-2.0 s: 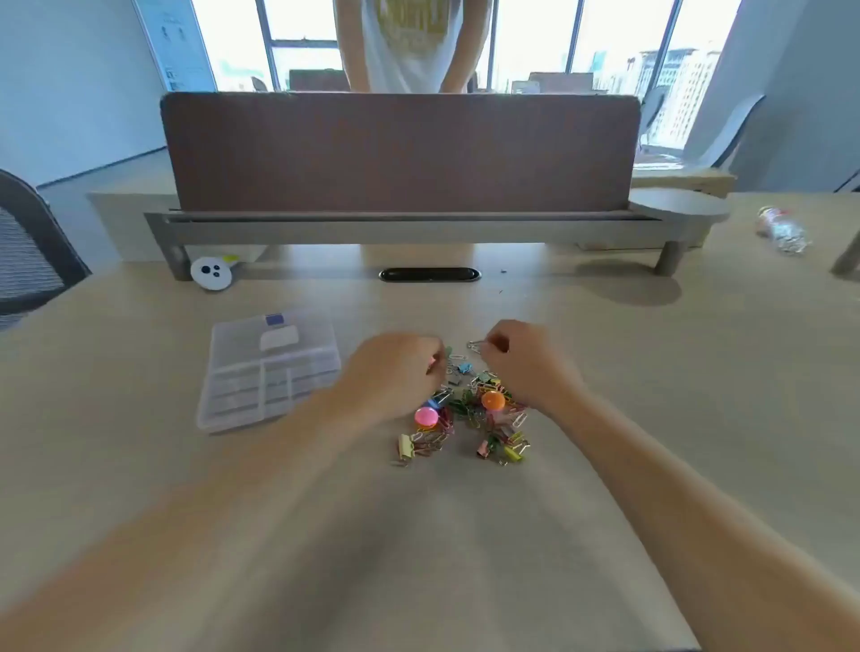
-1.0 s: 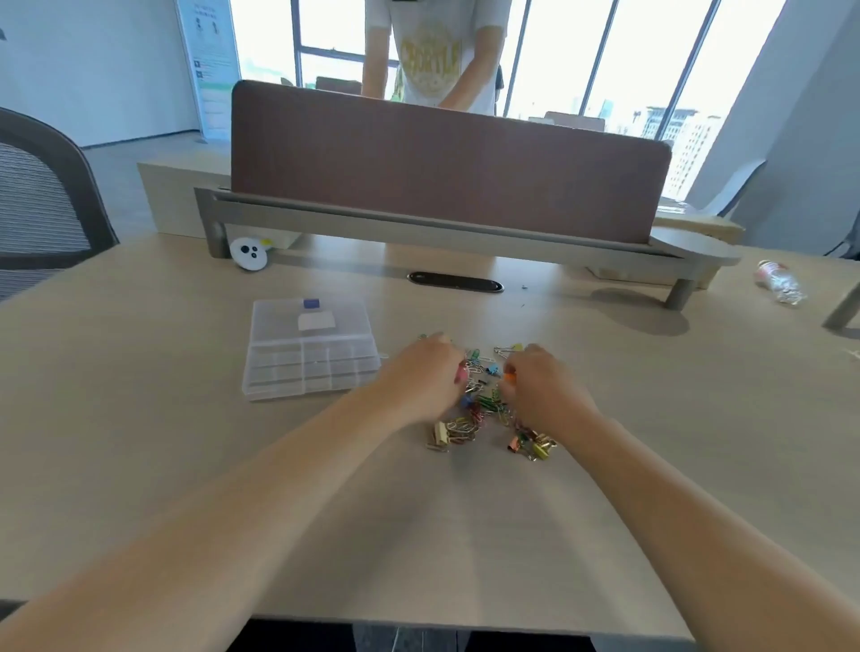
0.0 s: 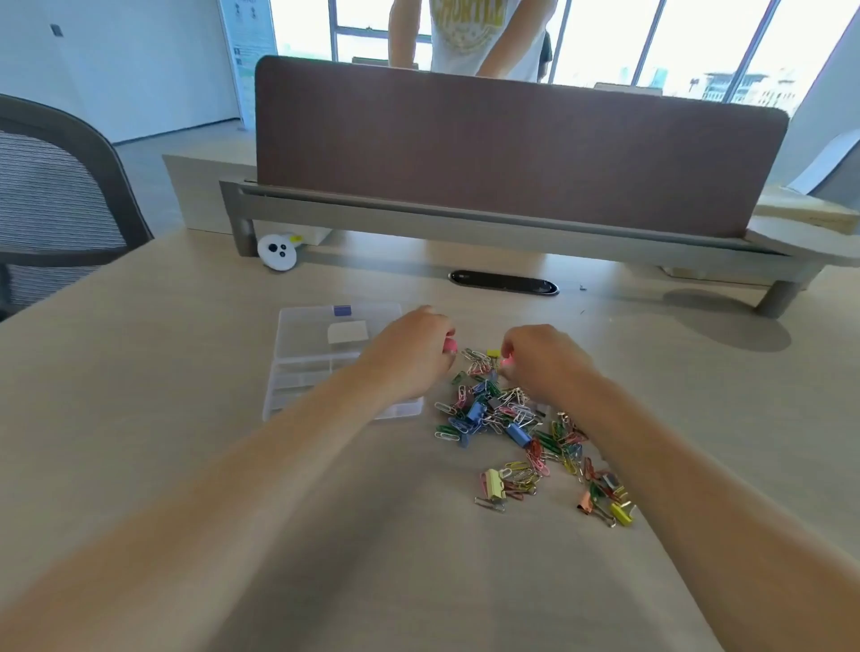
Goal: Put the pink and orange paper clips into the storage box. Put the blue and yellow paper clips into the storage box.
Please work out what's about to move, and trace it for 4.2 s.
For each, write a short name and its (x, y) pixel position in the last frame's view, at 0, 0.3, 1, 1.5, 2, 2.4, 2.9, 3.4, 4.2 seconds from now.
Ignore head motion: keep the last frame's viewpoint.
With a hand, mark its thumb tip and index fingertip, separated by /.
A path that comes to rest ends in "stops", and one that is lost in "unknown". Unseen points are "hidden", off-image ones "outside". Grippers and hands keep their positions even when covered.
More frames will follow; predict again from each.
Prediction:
pink round magnet: (449, 345) (393, 343) (348, 355) hidden hidden hidden hidden (345, 370) (345, 370)
pink round magnet: (507, 360) (465, 345) (375, 345) (364, 364) (373, 363) stops
orange round magnet: hidden hidden hidden hidden (396, 346) (393, 365) stops
left hand: (451, 340)/(442, 348) (390, 338)/(392, 339) (353, 345)/(353, 348) (351, 355)/(352, 337) (365, 361)/(381, 354) (372, 364)/(374, 360) (395, 357)/(404, 346) (515, 424)/(505, 414) (469, 408)/(478, 397)
right hand: (506, 361)/(511, 364) (452, 348)/(455, 346) (367, 352)/(367, 341) (358, 348)/(359, 342) (377, 355)/(382, 341) (381, 354)/(389, 342) (419, 347)/(419, 349) (570, 418)/(562, 426) (515, 443)/(505, 414)

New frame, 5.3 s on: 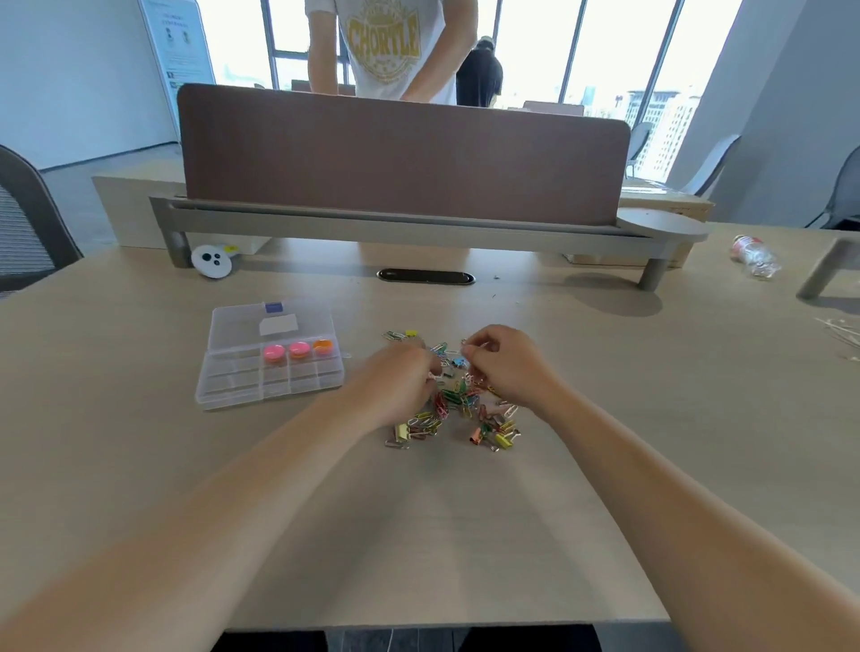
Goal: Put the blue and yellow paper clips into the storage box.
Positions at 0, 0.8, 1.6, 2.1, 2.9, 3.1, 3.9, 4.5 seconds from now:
pale yellow binder clip: (402, 432) (402, 432) (402, 432) (401, 431) (373, 380) (376, 365) (396, 344) (411, 324)
blue binder clip: (401, 391) (401, 391) (401, 391) (401, 391) (413, 385) (433, 373) (464, 350) hidden
left hand: (438, 378)/(439, 375) (473, 371)/(479, 361) (370, 368)/(389, 359) (421, 425)/(396, 401) (377, 377)/(385, 371) (385, 366)/(394, 362) (393, 344)/(410, 344) (414, 321)/(419, 325)
right hand: (462, 344)/(465, 352) (517, 370)/(510, 374) (430, 374)/(424, 367) (430, 385)/(419, 373) (395, 396)/(395, 381) (408, 383)/(417, 374) (449, 342)/(457, 357) (472, 325)/(465, 326)

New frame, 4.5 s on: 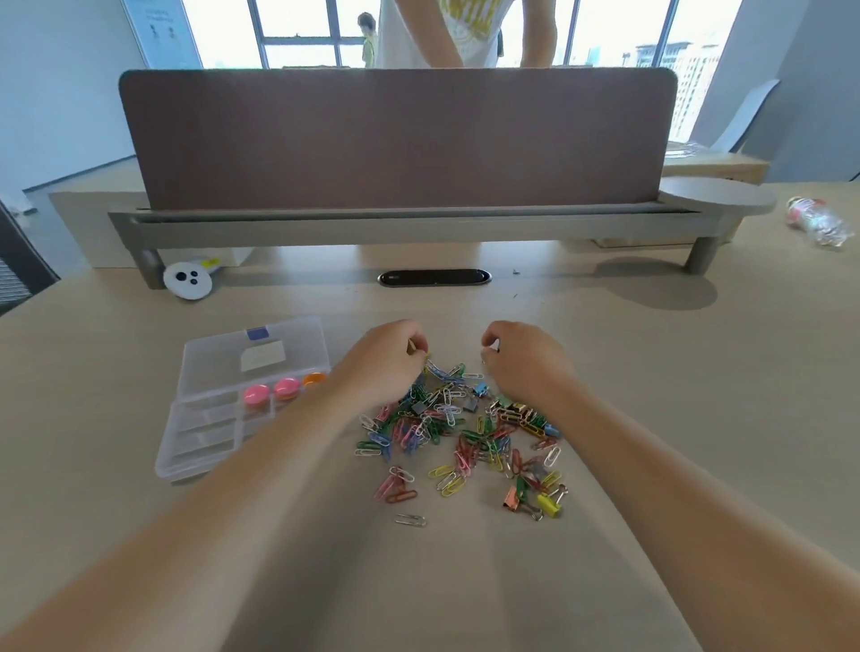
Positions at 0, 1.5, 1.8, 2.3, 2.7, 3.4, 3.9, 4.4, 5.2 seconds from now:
pale yellow binder clip: (418, 348) hidden (478, 341) (334, 354) (272, 367) (286, 400) (290, 404) hidden hidden
blue binder clip: hidden hidden (534, 342) (399, 350) (340, 346) (333, 358) (326, 367) (318, 375) hidden
left hand: (422, 346)/(429, 349) (502, 354)/(502, 348) (487, 341)/(491, 346) (330, 341)/(346, 336) (268, 366)/(274, 368) (276, 377)/(276, 379) (288, 384)/(273, 388) (274, 386)/(276, 387) (276, 395)/(282, 396)
right hand: (493, 343)/(484, 343) (528, 345)/(536, 356) (514, 342)/(519, 343) (368, 359)/(400, 371) (324, 351)/(335, 358) (321, 364)/(333, 376) (311, 371)/(324, 377) (302, 383)/(320, 378) (323, 389)/(332, 380)

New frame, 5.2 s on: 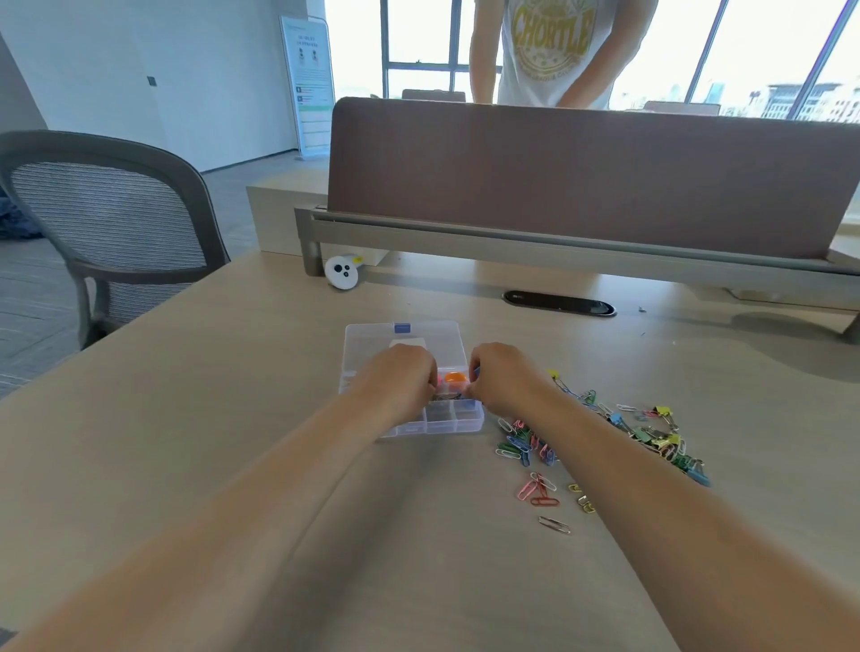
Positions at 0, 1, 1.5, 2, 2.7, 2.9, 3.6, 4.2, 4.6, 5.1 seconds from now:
blue binder clip: hidden (477, 377) (479, 368) (466, 391) (464, 393) (467, 390) (465, 392) hidden hidden hidden
left hand: (427, 384)/(429, 387) (432, 358)/(451, 353) (444, 374)/(442, 356) (436, 386)/(434, 377) (432, 385)/(431, 383) (427, 385)/(429, 384) (431, 385)/(431, 383) (437, 378)/(431, 376) (432, 377)/(435, 374) (553, 384)/(548, 384)
right hand: (465, 388)/(473, 381) (473, 368)/(473, 366) (479, 371)/(481, 371) (462, 378)/(466, 385) (463, 380)/(463, 384) (464, 375)/(464, 381) (469, 383)/(465, 383) (462, 384)/(465, 386) (464, 380)/(466, 383) (585, 388)/(589, 405)

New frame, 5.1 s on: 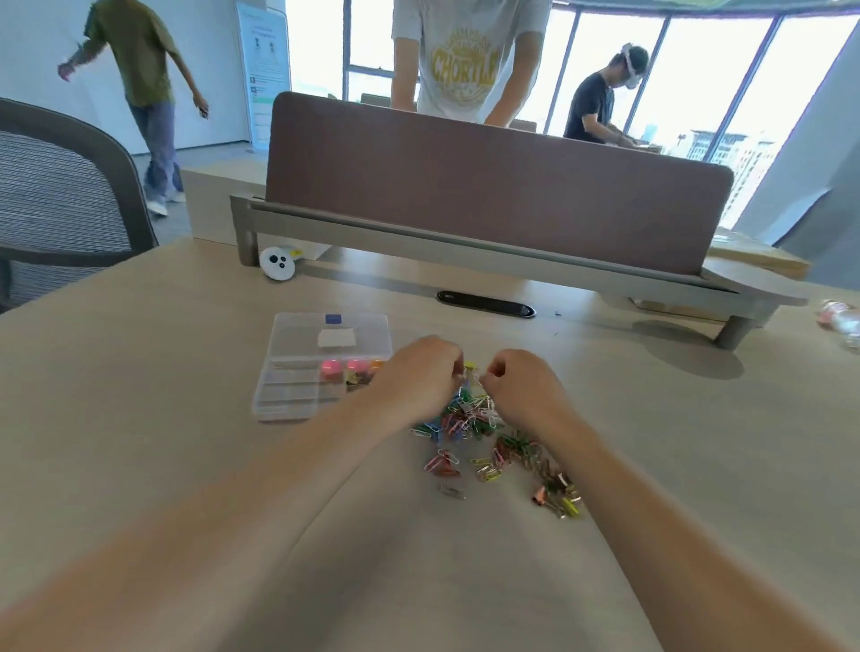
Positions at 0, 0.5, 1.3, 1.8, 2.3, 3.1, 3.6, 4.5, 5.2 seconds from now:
small light blue binder clip: hidden hidden hidden hidden hidden hidden hidden (540, 404) (395, 380)
left hand: (463, 369)/(459, 369) (489, 377)/(497, 380) (542, 398)/(544, 390) (538, 409)/(543, 410) (557, 404)/(547, 414) (563, 405)/(561, 413) (551, 408)/(554, 412) (487, 389)/(503, 382) (382, 380)/(381, 382)
right hand: (491, 373)/(494, 389) (514, 399)/(520, 390) (570, 383)/(564, 398) (587, 397)/(581, 405) (604, 436)/(582, 433) (573, 447)/(568, 434) (565, 447)/(563, 429) (531, 404)/(535, 396) (405, 383)/(403, 381)

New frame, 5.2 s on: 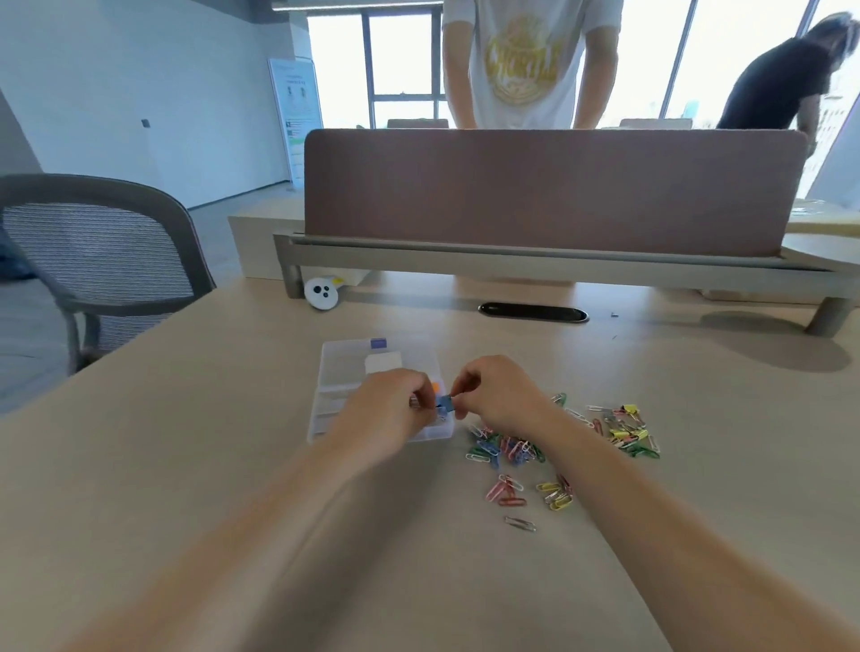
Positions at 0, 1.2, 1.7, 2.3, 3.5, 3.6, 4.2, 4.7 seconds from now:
small light blue binder clip: (445, 403) (434, 414) (436, 414) (437, 411) (431, 420) stops
left hand: (431, 404)/(431, 407) (420, 415)/(427, 418) (421, 406)/(411, 424) (415, 415)/(412, 429) (418, 399)/(425, 403) (418, 400)/(425, 404) (418, 407)/(421, 416) (421, 410)/(424, 416)
right hand: (456, 405)/(453, 404) (440, 408)/(438, 412) (441, 405)/(440, 412) (446, 398)/(443, 409) (447, 376)/(451, 395) (453, 374)/(450, 392) (441, 390)/(433, 381) (439, 379)/(432, 382)

